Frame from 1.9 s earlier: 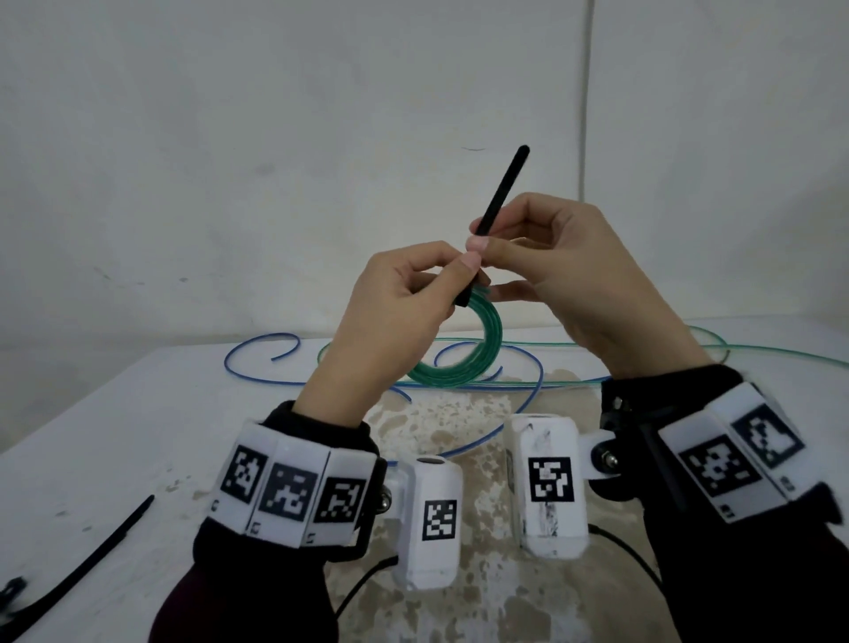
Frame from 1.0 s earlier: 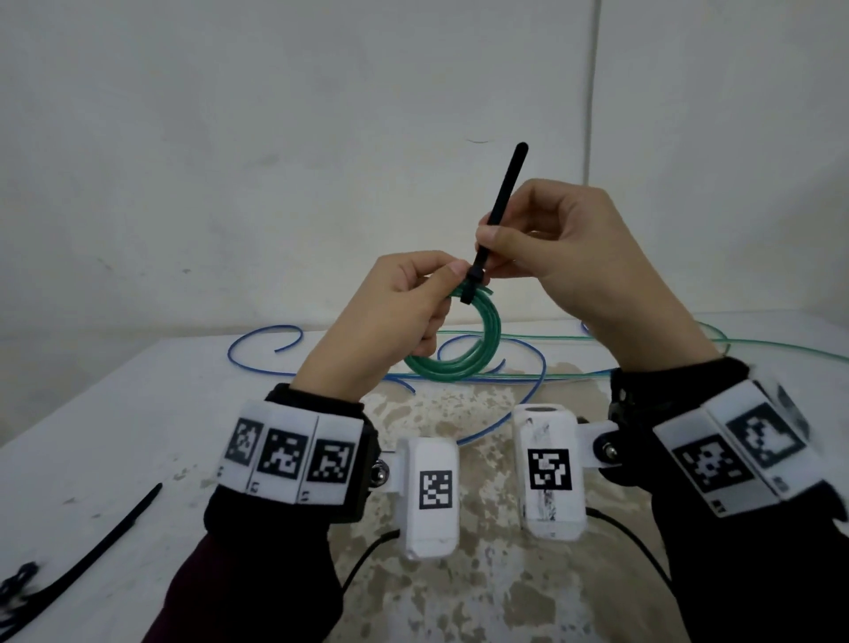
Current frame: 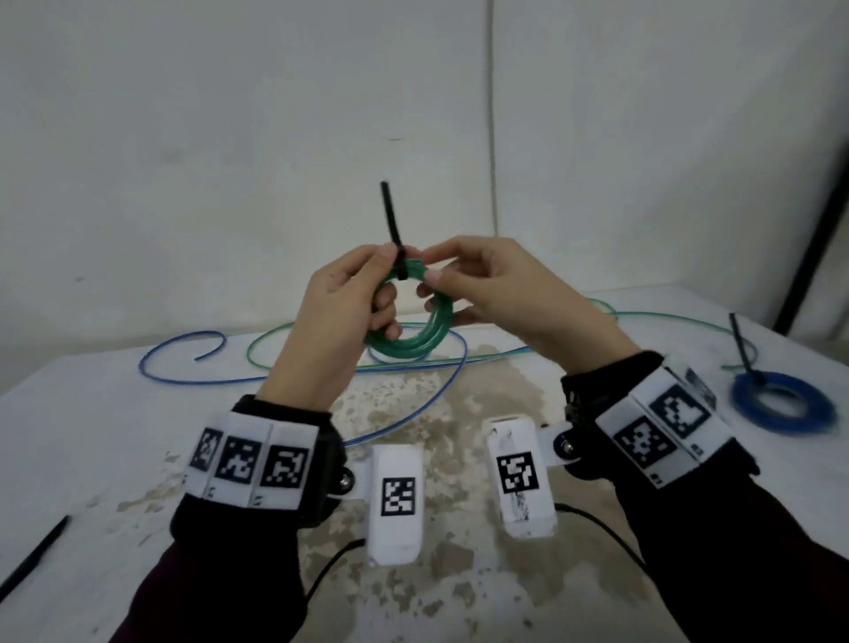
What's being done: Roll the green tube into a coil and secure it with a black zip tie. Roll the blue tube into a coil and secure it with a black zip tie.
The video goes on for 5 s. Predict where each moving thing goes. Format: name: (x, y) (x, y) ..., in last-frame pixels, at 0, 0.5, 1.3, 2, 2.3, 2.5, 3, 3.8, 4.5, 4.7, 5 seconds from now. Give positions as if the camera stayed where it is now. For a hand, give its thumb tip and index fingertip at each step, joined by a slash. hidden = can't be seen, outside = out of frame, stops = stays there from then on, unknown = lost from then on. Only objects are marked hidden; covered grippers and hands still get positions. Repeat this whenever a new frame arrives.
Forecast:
green tube coil: (409, 310) (700, 334) (750, 391) (789, 380) (811, 381) (804, 386) (792, 385) (792, 385) hidden hidden hidden
black zip tie: (394, 231) (763, 299) (788, 376) (845, 374) outside outside (844, 378) hidden hidden hidden hidden
blue tube: (440, 390) (440, 390) (440, 390) (440, 390) (440, 390) (440, 390) (440, 390) (440, 390) (465, 338) (476, 328) (486, 340)
left hand: (391, 246)/(417, 255) (533, 341)/(548, 348) (507, 374)/(519, 379) (508, 374)/(520, 378) (508, 374)/(520, 378) (507, 374)/(519, 378) (509, 374)/(519, 379) (392, 310)/(397, 336) (357, 297)/(371, 308) (372, 278)/(383, 296) (394, 273)/(395, 284)
right hand: (426, 273)/(416, 268) (749, 330)/(759, 327) (768, 392)/(803, 398) (812, 386)/(833, 388) (835, 388)/(834, 381) (838, 389)/outside outside (449, 337)/(458, 338) (466, 277)/(455, 266) (442, 274)/(444, 217) (426, 241)/(429, 267)

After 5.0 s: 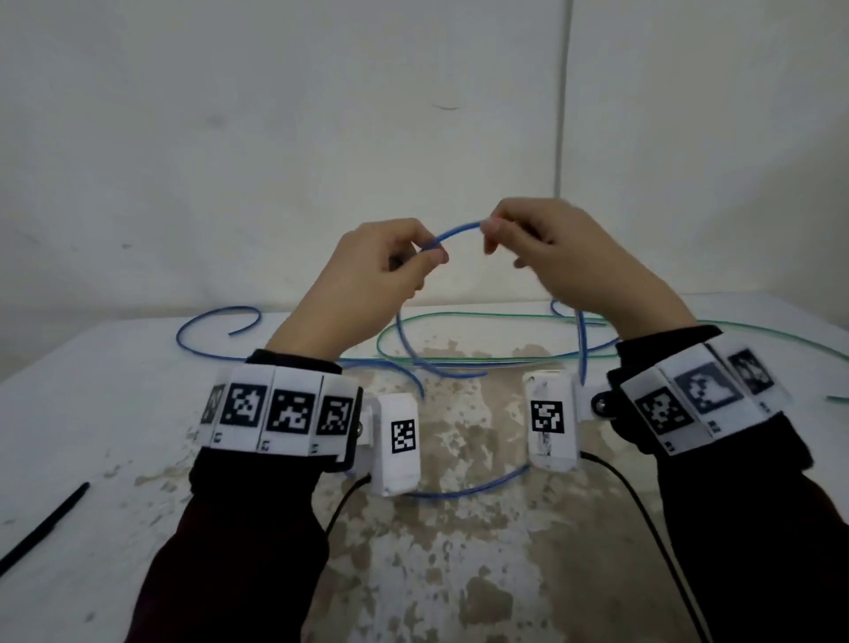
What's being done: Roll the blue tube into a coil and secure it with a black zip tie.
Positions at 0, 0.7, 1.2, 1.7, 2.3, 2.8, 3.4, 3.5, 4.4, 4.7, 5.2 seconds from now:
blue tube: (581, 345) (527, 305) (517, 284) (514, 258) (454, 235) (487, 267) (478, 281) (476, 287) (477, 257) (476, 247) (458, 214)
left hand: (442, 253)/(442, 266) (383, 191)/(392, 212) (448, 213)/(453, 233) (437, 211)/(430, 245) (404, 177)/(404, 228) (462, 210)/(467, 257) (466, 255)/(468, 277) (467, 264)/(464, 289) (446, 220)/(472, 249) (442, 210)/(462, 235) (423, 172)/(429, 218)
right hand: (483, 216)/(484, 248) (481, 228)/(459, 235) (476, 200)/(465, 220) (475, 211)/(452, 244) (452, 211)/(419, 258) (478, 191)/(490, 238) (458, 225)/(465, 272) (454, 230)/(469, 268) (475, 205)/(487, 250) (480, 197)/(470, 247) (477, 179)/(463, 227)

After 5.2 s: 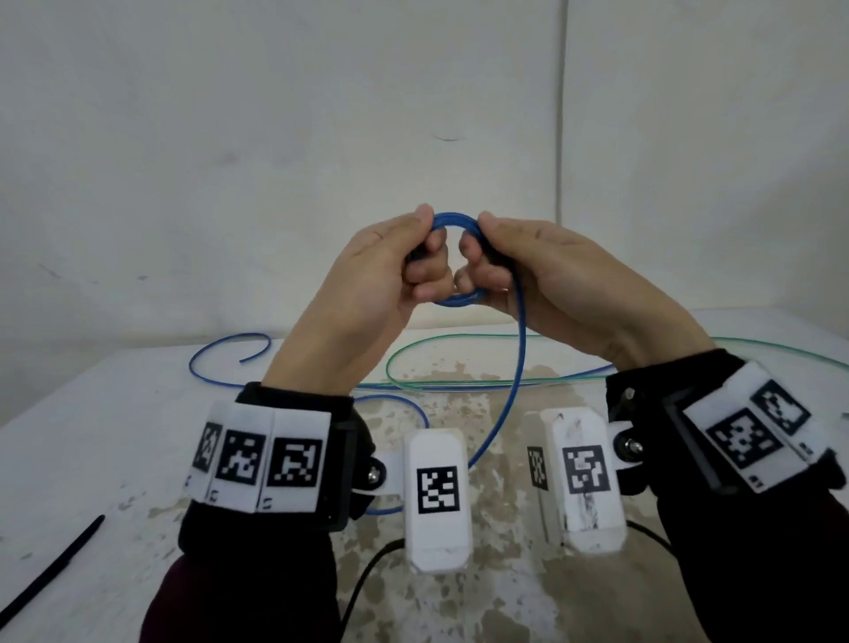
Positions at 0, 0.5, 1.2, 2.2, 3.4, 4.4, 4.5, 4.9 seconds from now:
blue tube: (462, 262) (433, 287) (448, 282) (441, 263) (418, 237) (452, 299) (455, 301) (439, 253)
left hand: (427, 209)/(434, 253) (407, 239)/(409, 271) (423, 224)/(420, 266) (420, 200)/(415, 259) (382, 169)/(370, 225) (465, 236)/(416, 273) (471, 241)/(422, 276) (417, 178)/(383, 234)
right hand: (478, 214)/(467, 260) (449, 237)/(425, 275) (451, 225)/(444, 265) (454, 219)/(432, 264) (452, 250)/(443, 282) (478, 240)/(461, 212) (482, 211)/(459, 253) (481, 212)/(456, 270)

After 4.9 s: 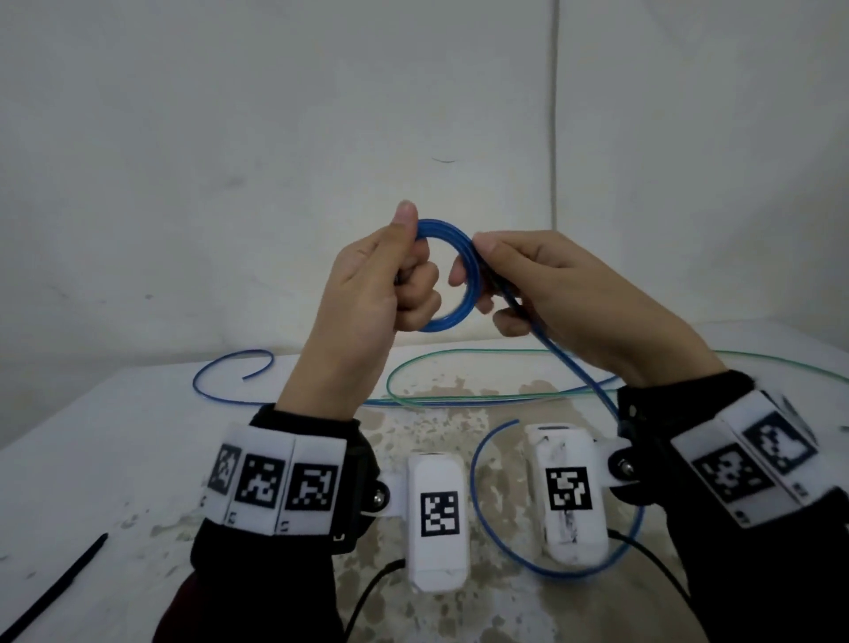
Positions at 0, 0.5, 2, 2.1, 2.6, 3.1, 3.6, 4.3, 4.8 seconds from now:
blue tube: (434, 276) (466, 309) (423, 266) (420, 268) (421, 236) (459, 255) (438, 265) (440, 252) (454, 302)
left hand: (412, 206)/(380, 259) (446, 267)/(446, 311) (387, 212)/(404, 248) (390, 216)/(406, 255) (369, 208)/(392, 234) (415, 216)/(419, 260) (399, 209)/(413, 260) (394, 210)/(409, 256) (436, 242)/(443, 293)
right hand: (473, 237)/(450, 292) (467, 237)/(487, 292) (446, 311)/(426, 279) (454, 257)/(430, 284) (480, 199)/(446, 261) (494, 199)/(490, 251) (473, 228)/(437, 260) (483, 212)/(472, 258) (464, 235)/(462, 292)

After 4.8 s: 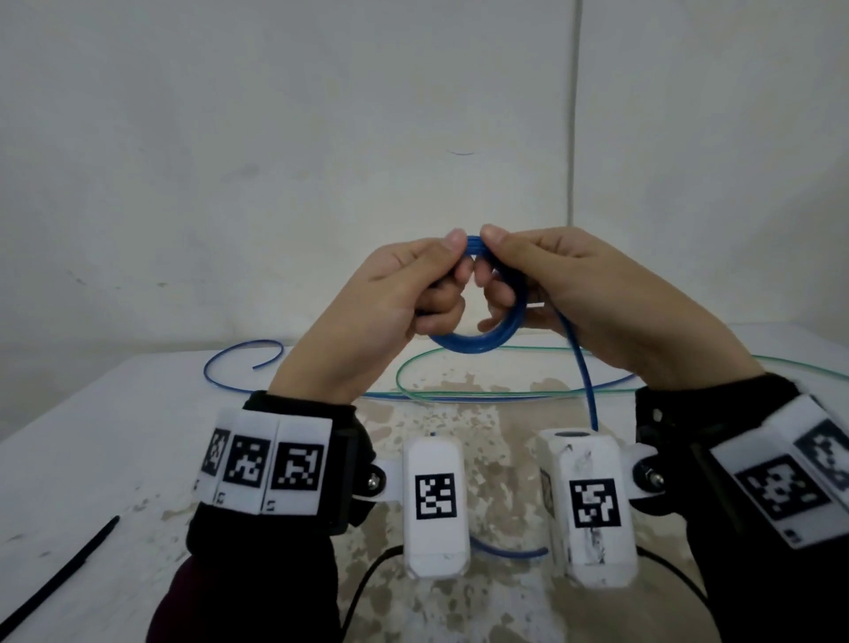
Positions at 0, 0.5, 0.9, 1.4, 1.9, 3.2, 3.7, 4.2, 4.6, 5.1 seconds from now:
blue tube: (472, 294) (469, 292) (463, 274) (465, 289) (465, 283) (465, 318) (438, 250) (468, 279) (466, 275) (492, 259)
left hand: (456, 232)/(461, 284) (460, 237)/(457, 293) (441, 225)/(445, 274) (445, 223)/(446, 285) (437, 217)/(435, 275) (469, 258)/(459, 303) (394, 197)/(417, 242) (450, 232)/(459, 270) (436, 219)/(443, 265) (458, 217)/(467, 261)
right hand: (484, 226)/(481, 284) (483, 225)/(479, 285) (493, 223)/(460, 277) (484, 221)/(463, 281) (486, 220)/(461, 274) (514, 217)/(496, 266) (491, 234)/(449, 271) (499, 214)/(478, 259) (494, 218)/(459, 260) (527, 200)/(492, 234)

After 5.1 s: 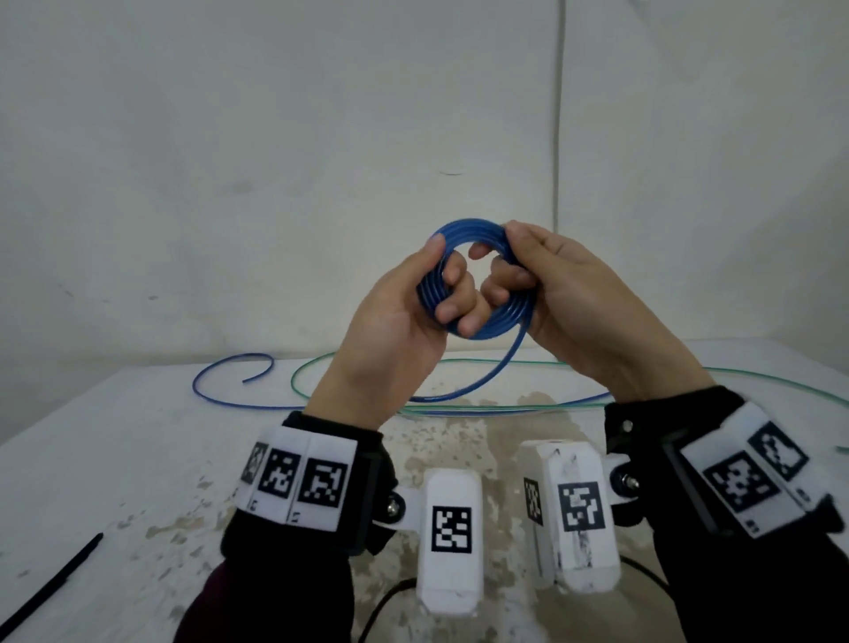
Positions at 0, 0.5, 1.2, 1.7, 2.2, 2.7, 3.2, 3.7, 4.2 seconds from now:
blue tube: (475, 280) (467, 320) (445, 245) (455, 303) (450, 329) (423, 274) (318, 441) (85, 619) (105, 604)
black zip tie: hidden hidden hidden hidden hidden hidden hidden (4, 601) (33, 516)
left hand: (443, 240)/(451, 282) (448, 266)/(437, 309) (409, 235)/(419, 266) (406, 277)/(430, 284) (435, 265)/(434, 314) (376, 219)/(403, 266) (238, 402)/(226, 453) outside (10, 549)/outside
right hand: (509, 224)/(475, 256) (478, 253)/(467, 283) (496, 237)/(471, 261) (482, 243)/(474, 287) (475, 273)/(454, 292) (467, 248)/(449, 287) (337, 367)/(333, 416) (116, 521)/(81, 587) (129, 505)/(101, 570)

